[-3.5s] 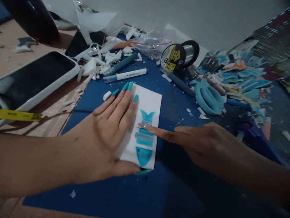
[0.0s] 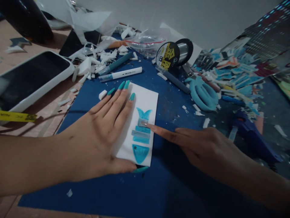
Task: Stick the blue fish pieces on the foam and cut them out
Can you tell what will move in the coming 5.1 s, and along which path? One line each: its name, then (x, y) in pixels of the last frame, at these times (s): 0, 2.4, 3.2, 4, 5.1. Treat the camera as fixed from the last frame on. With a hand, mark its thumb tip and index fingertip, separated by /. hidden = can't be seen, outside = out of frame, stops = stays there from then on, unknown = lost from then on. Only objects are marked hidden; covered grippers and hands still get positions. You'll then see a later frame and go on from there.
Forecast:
right hand: (186, 135)/(150, 127) (187, 131)/(158, 119) (177, 125)/(147, 117) (185, 124)/(147, 118) (183, 123)/(143, 118)

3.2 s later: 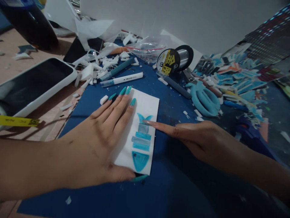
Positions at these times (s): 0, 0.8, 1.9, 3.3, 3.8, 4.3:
white foam sheet with blue fish pieces: (139, 129) (139, 129) (139, 129) (139, 129) (139, 129) (145, 119)
blue fish head piece on foam: (140, 161) (140, 161) (140, 161) (140, 161) (140, 161) (154, 159)
left hand: (131, 168)/(135, 107) (135, 170)/(135, 110) (133, 172)/(137, 109) (130, 170)/(140, 106) (133, 166)/(137, 105) (135, 130)/(121, 74)
right hand: (178, 131)/(147, 122) (186, 130)/(147, 123) (183, 129)/(143, 123) unknown

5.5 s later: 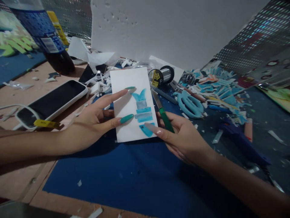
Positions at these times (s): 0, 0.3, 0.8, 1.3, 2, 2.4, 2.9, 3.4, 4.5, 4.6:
white foam sheet with blue fish pieces: (133, 105) (135, 106) (137, 106) (139, 108) (147, 108) stops
blue fish head piece on foam: (147, 130) (148, 132) (152, 131) (169, 130) (178, 106) (174, 110) (149, 126) (143, 122) (142, 120) (143, 123)
green-handled craft knife: (163, 115) (166, 114) (180, 115) (216, 127) (207, 101) (204, 104) (169, 116) (166, 116) (163, 115) (163, 116)
left hand: (124, 119)/(128, 90) (127, 116)/(127, 88) (129, 114)/(126, 88) (130, 118)/(133, 94) (129, 119)/(130, 95) (125, 112)/(123, 87) (143, 154)/(147, 94) (136, 127)/(151, 104) (143, 136)/(160, 107) (141, 130)/(163, 106)
right hand: (145, 124)/(145, 119) (145, 131)/(153, 126) (149, 132)/(162, 109) (168, 124)/(180, 119) (177, 101)/(179, 105) (171, 103)/(173, 106) (148, 118)/(150, 118) (148, 125)/(150, 116) (148, 127)/(149, 116) (148, 132)/(148, 115)

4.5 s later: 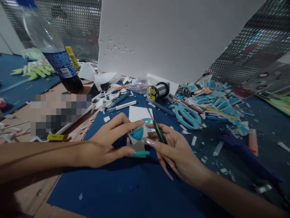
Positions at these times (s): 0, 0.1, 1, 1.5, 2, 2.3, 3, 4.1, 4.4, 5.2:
blue fish head piece on foam: (138, 133) (138, 136) (139, 141) (134, 127) (129, 124) (132, 133) (135, 137) (132, 136) (135, 136) (135, 140)
green-handled craft knife: (157, 128) (157, 129) (160, 126) (152, 137) (159, 127) (157, 129) (160, 129) (148, 144) stops
left hand: (137, 148)/(151, 122) (134, 143)/(153, 121) (139, 152)/(152, 130) (134, 135)/(142, 115) (135, 133)/(132, 119) (137, 142)/(137, 128) (135, 140)/(135, 128) (137, 142)/(134, 131) (136, 145)/(140, 128) (140, 154)/(144, 131)
right hand: (142, 140)/(145, 128) (142, 144)/(145, 128) (143, 139)/(144, 126) (155, 140)/(150, 135) (157, 123)/(152, 136) (139, 139)/(138, 140) (141, 137)/(140, 140) (150, 140)/(148, 145) stops

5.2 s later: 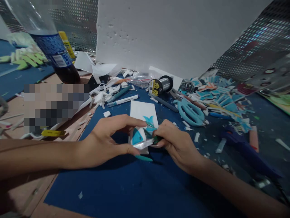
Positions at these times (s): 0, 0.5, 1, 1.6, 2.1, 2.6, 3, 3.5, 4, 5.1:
blue fish head piece on foam: (139, 137) (138, 137) (138, 138) (137, 135) (137, 136) (137, 138) (137, 140) (138, 141) (138, 141) (138, 144)
green-handled craft knife: (154, 140) (153, 140) (152, 140) (154, 138) (154, 139) (154, 141) (152, 142) (152, 143) (152, 144) (151, 145)
left hand: (144, 152)/(149, 128) (144, 154)/(144, 129) (144, 156)/(143, 135) (142, 147)/(143, 126) (141, 149)/(142, 128) (142, 149)/(141, 132) (140, 146)/(143, 136) (136, 143)/(150, 135) (137, 142)/(147, 132) (136, 141)/(147, 133)
right hand: (157, 136)/(153, 143) (161, 135)/(156, 143) (159, 136)/(154, 144) (162, 133)/(154, 140) (163, 136)/(153, 138) (160, 138)/(153, 141) (155, 139)/(154, 146) (156, 141)/(151, 144) (156, 139)/(153, 145) (155, 144)/(152, 147)

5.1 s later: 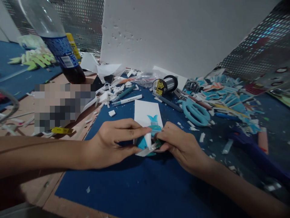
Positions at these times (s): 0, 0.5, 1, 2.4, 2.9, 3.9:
green-handled craft knife: (156, 145) (159, 144) (156, 148) (156, 145) (160, 143) (164, 138)
left hand: (141, 140)/(153, 133) (146, 144)/(154, 136) (140, 141)/(156, 139) (139, 144)/(151, 139) (146, 148)/(153, 138) (141, 142)/(147, 129)
right hand: (161, 143)/(158, 146) (164, 143)/(158, 145) (160, 145)/(154, 151) (160, 142)/(152, 145) (165, 136)/(153, 140) (167, 129)/(161, 138)

